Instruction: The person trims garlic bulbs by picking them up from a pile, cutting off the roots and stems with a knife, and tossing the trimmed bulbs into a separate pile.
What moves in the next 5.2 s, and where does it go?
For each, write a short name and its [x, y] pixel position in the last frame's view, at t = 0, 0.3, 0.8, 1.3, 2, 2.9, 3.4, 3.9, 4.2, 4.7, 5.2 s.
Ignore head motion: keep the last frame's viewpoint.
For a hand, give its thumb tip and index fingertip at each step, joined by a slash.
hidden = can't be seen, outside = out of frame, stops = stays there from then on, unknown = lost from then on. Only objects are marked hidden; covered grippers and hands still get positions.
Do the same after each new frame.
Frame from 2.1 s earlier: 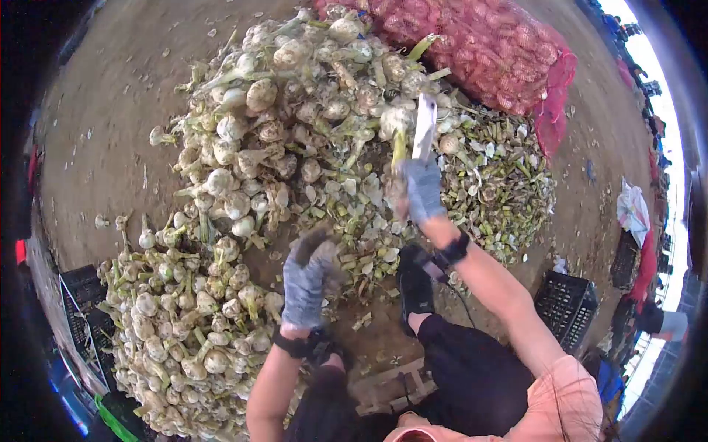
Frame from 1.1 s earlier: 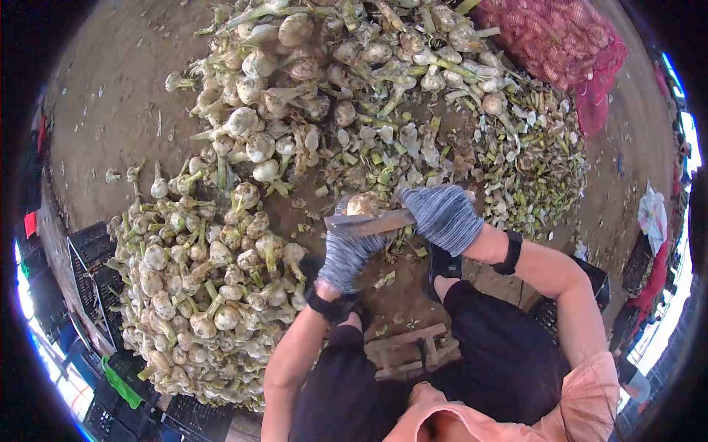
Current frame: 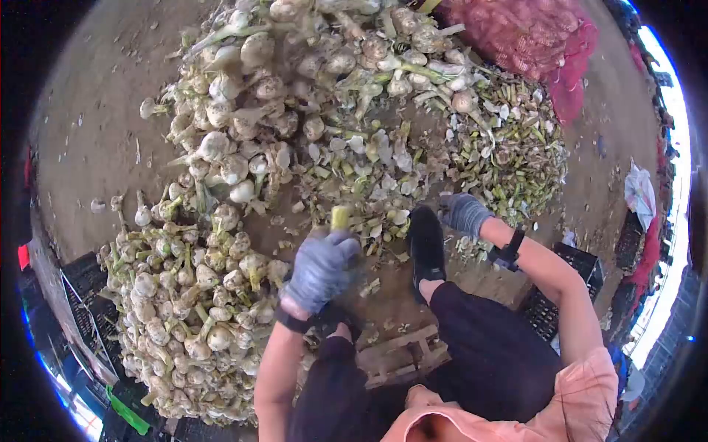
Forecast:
knife: [440, 210] [418, 96] [424, 83] [373, 203] [412, 190] [425, 107] [468, 46] [485, 72] [484, 97] [397, 164] [356, 222]
small garlic bulb: [398, 86] [398, 86] [391, 72] [333, 209] [330, 232] hidden hidden hidden hidden hidden hidden
white garlic bulb: hidden hidden hidden [438, 72] [438, 72] [438, 72] [438, 72] [442, 78] [442, 88] [330, 197] [333, 212]
left hand: [362, 262]/[352, 254] [195, 336]/[179, 320] [297, 290]/[271, 251] [357, 220]/[333, 193] [358, 240]/[325, 214] [236, 304]/[229, 311] [262, 322]/[238, 295] [380, 249]/[372, 233] [382, 226]/[369, 198] [308, 198]/[331, 191] [359, 228]/[324, 194]
right hand: [439, 214]/[439, 207] [418, 102]/[424, 92] [423, 89]/[428, 83] [384, 210]/[383, 194] [433, 192]/[430, 181] [425, 119]/[429, 108] [459, 51]/[473, 46] [468, 90]/[471, 94] [468, 123]/[466, 120] [393, 202]/[379, 197] [389, 215]/[381, 197]

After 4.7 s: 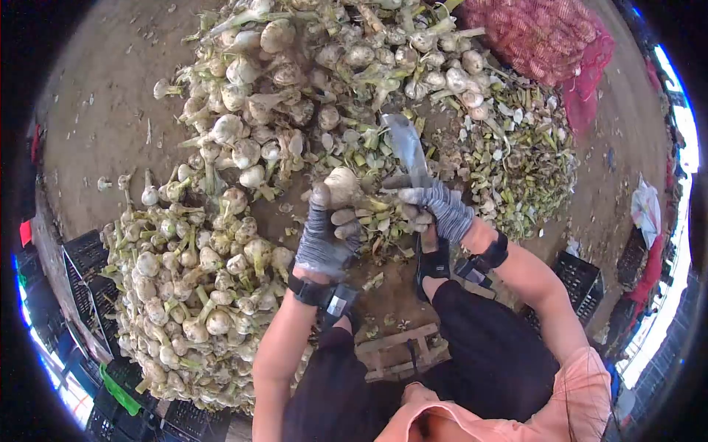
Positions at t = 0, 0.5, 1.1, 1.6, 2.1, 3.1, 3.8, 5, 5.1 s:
knife: [410, 158] [366, 213] [353, 229] [400, 185] [369, 210] [495, 69] [386, 171] [427, 182] [402, 196]
white garlic bulb: [342, 186] [344, 202] [345, 213] [345, 233] [352, 229] hidden hidden hidden hidden
large garlic bulb: [457, 80] [457, 80] [457, 80] [457, 80] [457, 80] [467, 75] [361, 199] [350, 228] [347, 228]
left hand: [320, 185]/[344, 180] [368, 219]/[336, 183] [373, 232]/[345, 205] [370, 255]/[340, 212] [356, 255]/[375, 238] [198, 335]/[189, 303] [385, 224]/[371, 191] [377, 245]/[350, 211] [376, 243]/[348, 211]
right hand: [404, 195]/[390, 189] [400, 208]/[393, 189] [392, 216]/[386, 204] [411, 198]/[409, 186] [394, 214]/[390, 206] [476, 74]/[493, 65] [392, 198]/[381, 204] [436, 197]/[436, 182] [422, 204]/[419, 186]

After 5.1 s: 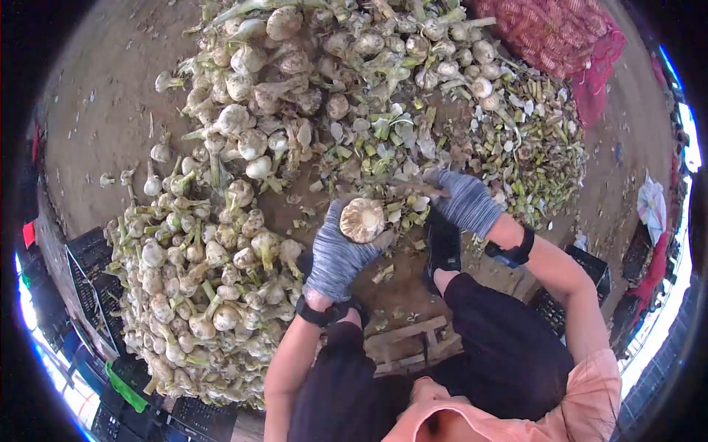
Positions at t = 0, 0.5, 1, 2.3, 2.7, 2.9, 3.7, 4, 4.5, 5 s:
knife: [415, 187] [375, 182] [381, 207] [393, 204] [402, 197] [384, 208] [509, 106] [501, 112] [420, 157] [449, 114]
large garlic bulb: [362, 220] [379, 225] [357, 215] [364, 226] [361, 222] [369, 224] hidden hidden hidden hidden
garlic bulb with long stalk: [490, 101] [490, 101] [490, 101] [490, 101] [490, 101] [490, 101] [494, 101] [482, 113] [372, 197] [251, 251]
left hand: [390, 236]/[360, 202] [392, 244]/[369, 206] [388, 231]/[357, 197] [392, 245]/[362, 204] [380, 253]/[385, 227] [376, 252]/[393, 238] [163, 350]/[139, 331] [296, 309]/[256, 257] [386, 201]/[369, 183] [236, 253]/[264, 241]
right hand: [436, 195]/[432, 176] [384, 218]/[385, 205] [404, 215]/[407, 197] [424, 208]/[418, 191] [415, 209]/[411, 196] [400, 216]/[399, 205] [501, 120]/[513, 111] [483, 137]/[485, 132] [425, 191]/[427, 181] [450, 138]/[457, 126]

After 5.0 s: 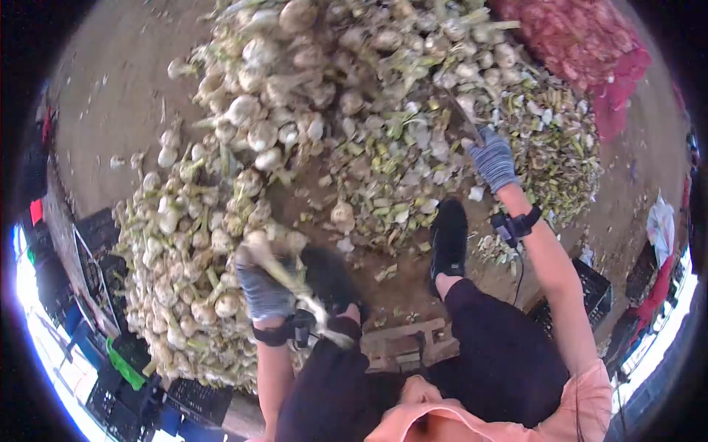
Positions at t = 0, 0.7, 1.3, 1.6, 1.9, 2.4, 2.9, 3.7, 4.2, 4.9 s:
knife: [465, 118] [333, 192] [204, 229] [117, 331] [162, 268] [354, 85] [403, 39] [465, 118] [501, 111] [492, 116]
garlic bulb with long stalk: [254, 245] [197, 314] [167, 404] [179, 424] [151, 415] hidden hidden hidden hidden hidden
short-stemmed garlic bulb: [343, 214] [332, 216] [231, 251] hidden hidden hidden hidden hidden hidden hidden
heap of garlic trimmings: [393, 166] [393, 166] [393, 166] [393, 166] [393, 166] [393, 166] [393, 166] [436, 169] [425, 197] [460, 210]
left hand: [240, 246]/[268, 236] [206, 312]/[211, 292] [185, 377]/[184, 362] [191, 402]/[191, 390] [138, 417]/[138, 405] [88, 398]/[82, 378] [284, 195]/[285, 177] [463, 207]/[460, 165] [372, 231]/[380, 195] [414, 261]/[415, 249]
right hand: [464, 143]/[472, 131] [337, 224]/[335, 203] [222, 258]/[234, 248] [142, 356]/[141, 331] [188, 301]/[196, 277] [403, 224]/[426, 155] [443, 91]/[435, 73] [468, 145]/[473, 130] [498, 132]/[505, 127] [491, 139]/[496, 132]

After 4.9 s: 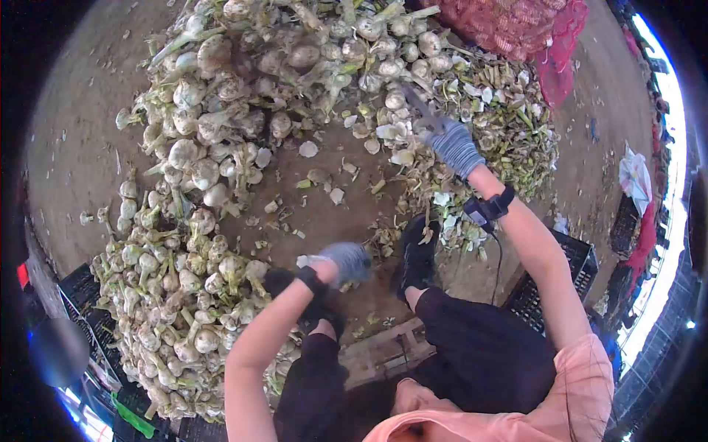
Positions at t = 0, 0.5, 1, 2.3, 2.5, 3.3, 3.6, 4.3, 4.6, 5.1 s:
knife: [421, 108] [419, 113] [362, 136] [304, 235] [309, 233] [335, 194] [378, 190] [319, 226] [369, 171] [310, 210]
white garlic bulb: [216, 196] [216, 196] [215, 196] [305, 213] [305, 215] [312, 229] [317, 231] [311, 219] [315, 229] [312, 230]
heap of garlic trimmings: [404, 210] [400, 180] [382, 155] stops
left hand: [369, 269]/[369, 256] [411, 192]/[414, 176] [221, 189]/[198, 192] [310, 225]/[303, 206] [325, 234]/[311, 213] [333, 251]/[324, 224] [325, 254]/[334, 237] [332, 238]/[323, 217] [331, 246]/[306, 214] [317, 250]/[322, 232]
right hand: [424, 131]/[430, 123] [415, 143]/[416, 132] [370, 160]/[369, 150] [341, 214]/[331, 199] [346, 213]/[335, 199] [358, 209]/[360, 196] [385, 201]/[385, 193] [354, 215]/[344, 202] [393, 180]/[395, 172] [331, 214]/[330, 203]

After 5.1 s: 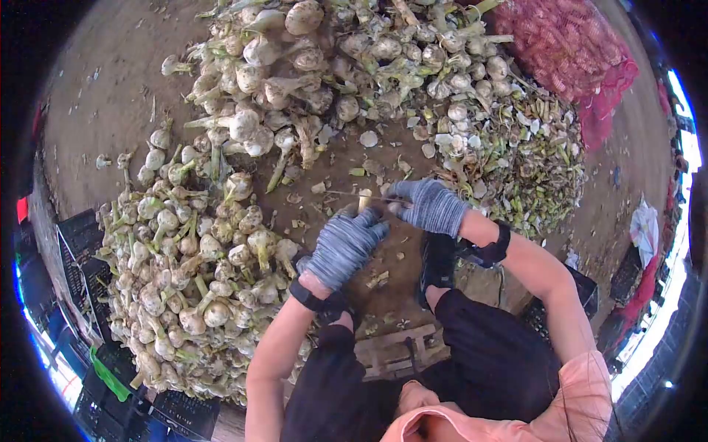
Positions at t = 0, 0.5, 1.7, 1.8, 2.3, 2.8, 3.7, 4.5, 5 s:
knife: [371, 198] [329, 140] [369, 211] [360, 221] [369, 223] [407, 192] [368, 231] [414, 197] [400, 194]
dirt-flecked garlic bulb: hidden hidden [349, 194] [350, 199] [362, 207] [366, 217] [364, 212] [370, 216] [374, 223]
left hand: [367, 239]/[377, 222] [157, 321]/[136, 308] [368, 216]/[346, 182] [370, 218]/[346, 184] [380, 229]/[370, 205] [389, 233]/[363, 201] [389, 228]/[363, 200] [401, 234]/[375, 200] [379, 244]/[390, 230]
right hand: [393, 206]/[391, 195] [325, 162]/[339, 142] [403, 207]/[393, 184] [400, 207]/[392, 188] [406, 208]/[395, 192] [422, 205]/[423, 190] [405, 223]/[398, 202] [420, 207]/[420, 193] [415, 203]/[414, 194]

